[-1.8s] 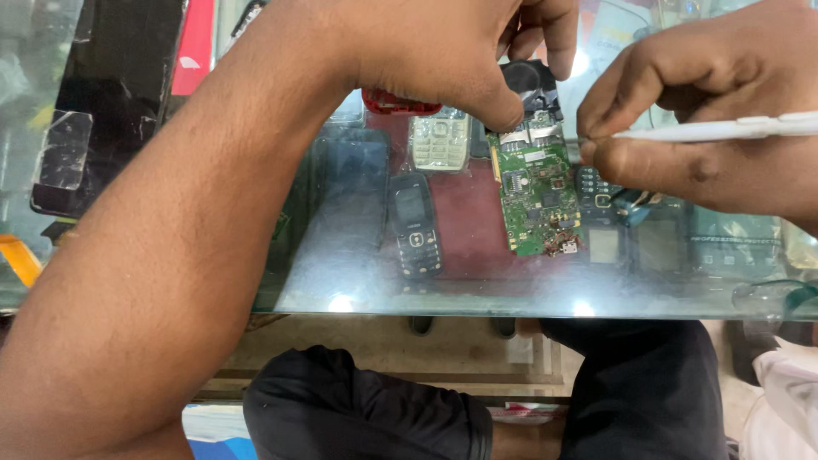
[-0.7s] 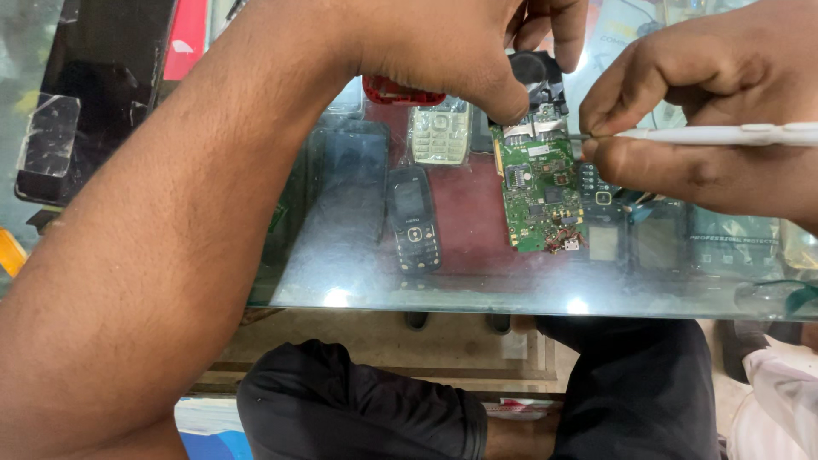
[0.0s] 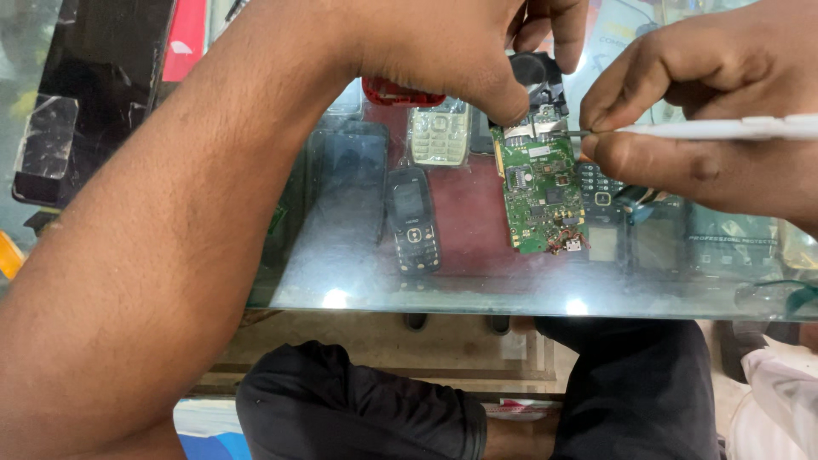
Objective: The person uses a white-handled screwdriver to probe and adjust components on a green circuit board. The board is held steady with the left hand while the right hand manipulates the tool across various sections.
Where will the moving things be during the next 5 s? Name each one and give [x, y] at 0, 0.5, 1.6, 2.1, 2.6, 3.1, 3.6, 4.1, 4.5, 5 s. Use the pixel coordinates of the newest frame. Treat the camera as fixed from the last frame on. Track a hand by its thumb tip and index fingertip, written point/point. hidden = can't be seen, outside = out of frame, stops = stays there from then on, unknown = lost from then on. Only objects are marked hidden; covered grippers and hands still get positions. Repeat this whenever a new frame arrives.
right hand: [593, 134]/[617, 136] [592, 148]/[620, 147] [589, 151]/[618, 146] [593, 139]/[617, 135] [590, 143]/[614, 139] [583, 154]/[613, 149] [589, 146]/[612, 146] [593, 140]/[619, 137] [589, 146]/[610, 144] [585, 141]/[607, 132]

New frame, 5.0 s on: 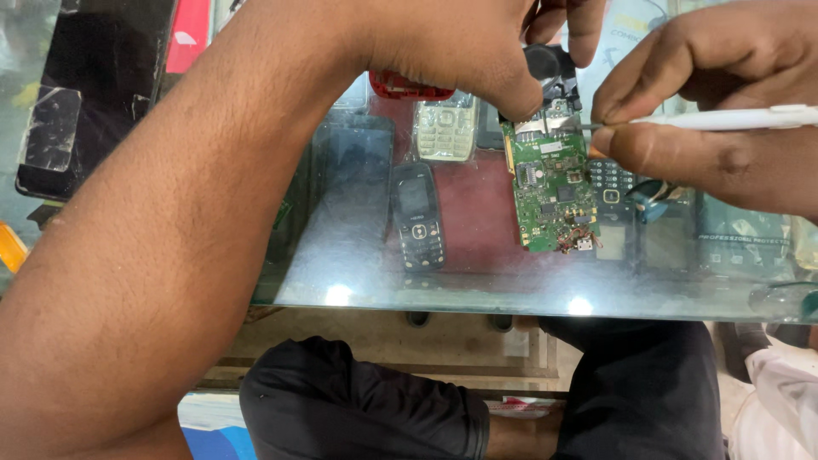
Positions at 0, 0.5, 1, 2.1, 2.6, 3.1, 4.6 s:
white-handled screwdriver: [741, 120] [733, 129] [733, 129] [746, 116] [743, 123] [751, 110] [755, 215]
right hand: [598, 135]/[622, 126] [600, 141]/[624, 135] [600, 138]/[624, 135] [616, 139]/[641, 133] [606, 138]/[630, 129] [615, 130]/[634, 130] [736, 243]/[744, 232]

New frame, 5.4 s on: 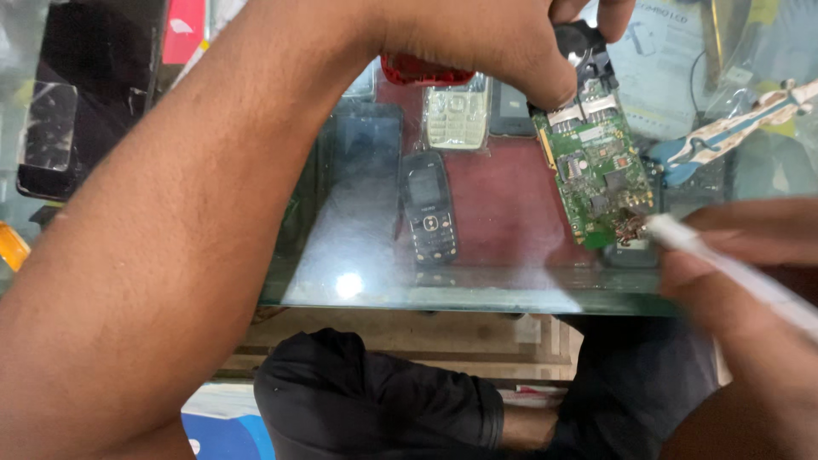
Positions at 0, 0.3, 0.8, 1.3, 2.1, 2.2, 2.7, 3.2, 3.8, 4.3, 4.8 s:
white-handled screwdriver: [741, 276] [737, 234] [733, 218] [742, 224] [703, 257] [694, 257] [680, 261] [694, 256] [689, 254] [686, 256] [661, 267]
left hand: [551, 100]/[592, 35] [578, 113]/[625, 35] [546, 96]/[581, 39] [552, 100]/[595, 31] [553, 102]/[595, 29] [559, 109]/[600, 30] [567, 112]/[600, 26] [568, 113]/[600, 23] [566, 109]/[597, 22] [575, 120]/[609, 26] [574, 124]/[607, 28]
right hand: [649, 242]/[663, 226] [689, 244]/[702, 218] [693, 217]/[681, 200] [675, 229]/[644, 231] [668, 253]/[673, 230] [651, 235]/[660, 220] [629, 224]/[649, 225] [646, 230]/[649, 218] [637, 215]/[643, 204] [631, 220]/[644, 212] [615, 239]/[632, 220]

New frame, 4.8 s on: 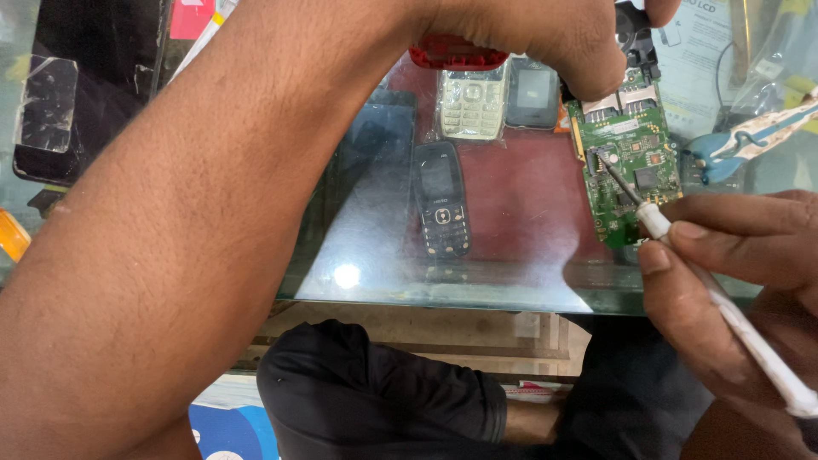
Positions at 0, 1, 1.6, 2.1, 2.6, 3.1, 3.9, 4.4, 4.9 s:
white-handled screwdriver: [700, 276] [722, 261] [723, 266] [710, 270] [751, 267] [720, 281] [714, 285] [703, 294] [749, 297]
left hand: [613, 118]/[656, 13] [604, 113]/[648, 10] [599, 111]/[641, 9] [594, 113]/[639, 8] [585, 102]/[639, 11] unknown
right hand: [650, 243]/[671, 224] [675, 237]/[696, 230] [666, 222]/[693, 218] [661, 242]/[698, 235] [678, 233]/[687, 216] [672, 241]/[715, 246] [667, 241]/[699, 232] [659, 249]/[700, 261] [664, 249]/[688, 251]

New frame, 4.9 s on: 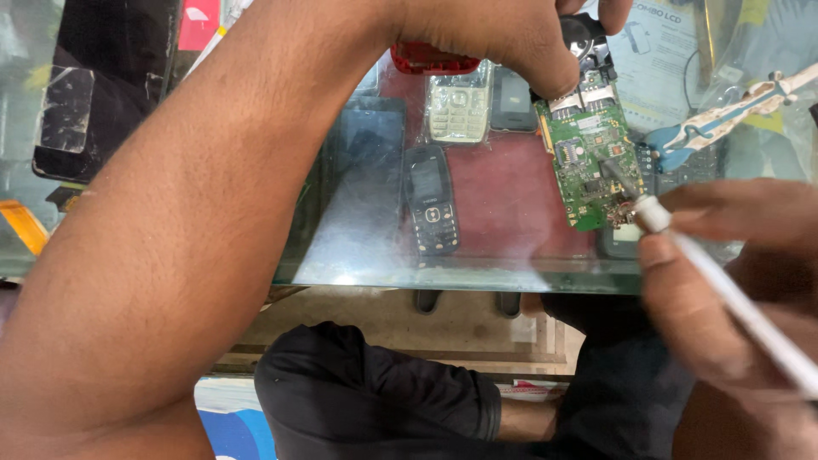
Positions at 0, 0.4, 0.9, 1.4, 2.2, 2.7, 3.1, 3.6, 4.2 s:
white-handled screwdriver: [709, 270] [687, 265] [673, 268] [689, 272] [679, 270] [681, 275] [681, 269] [679, 268] [699, 276]
right hand: [634, 230]/[655, 232] [644, 229]/[668, 222] [638, 229]/[666, 227] [644, 243]/[664, 230] [638, 229]/[657, 231] [643, 251]/[646, 230] [642, 231]/[655, 224] [642, 239]/[651, 223] [631, 260]/[638, 265]

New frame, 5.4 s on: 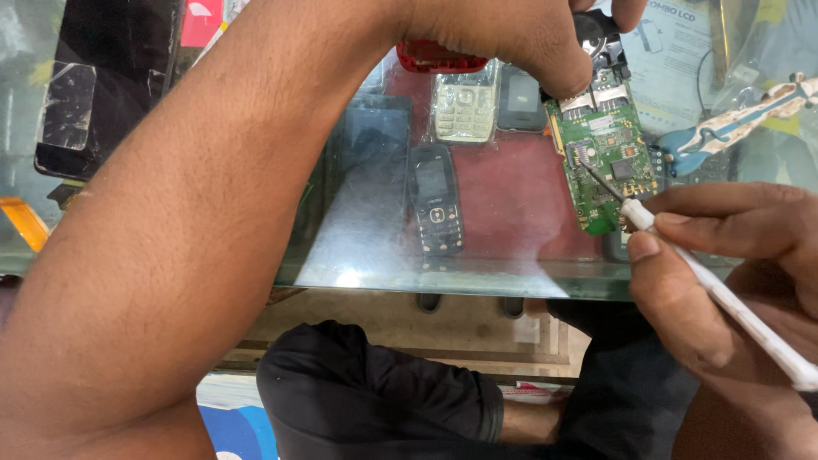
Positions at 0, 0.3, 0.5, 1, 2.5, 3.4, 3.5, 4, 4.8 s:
white-handled screwdriver: [691, 264] [679, 265] [688, 263] [678, 264] [666, 271] [682, 263] [680, 262] [670, 263] [668, 272]
left hand: [575, 99]/[619, 19] [574, 93]/[616, 19] [565, 94]/[606, 28] [564, 103]/[600, 21] [567, 95]/[610, 21] stops
right hand: [643, 235]/[682, 228] [639, 233]/[661, 220] [647, 229]/[662, 224] [636, 220]/[673, 224] [623, 242]/[658, 240] [641, 249]/[668, 232] [634, 237]/[665, 218] [625, 247]/[633, 238] [624, 241]/[673, 237]

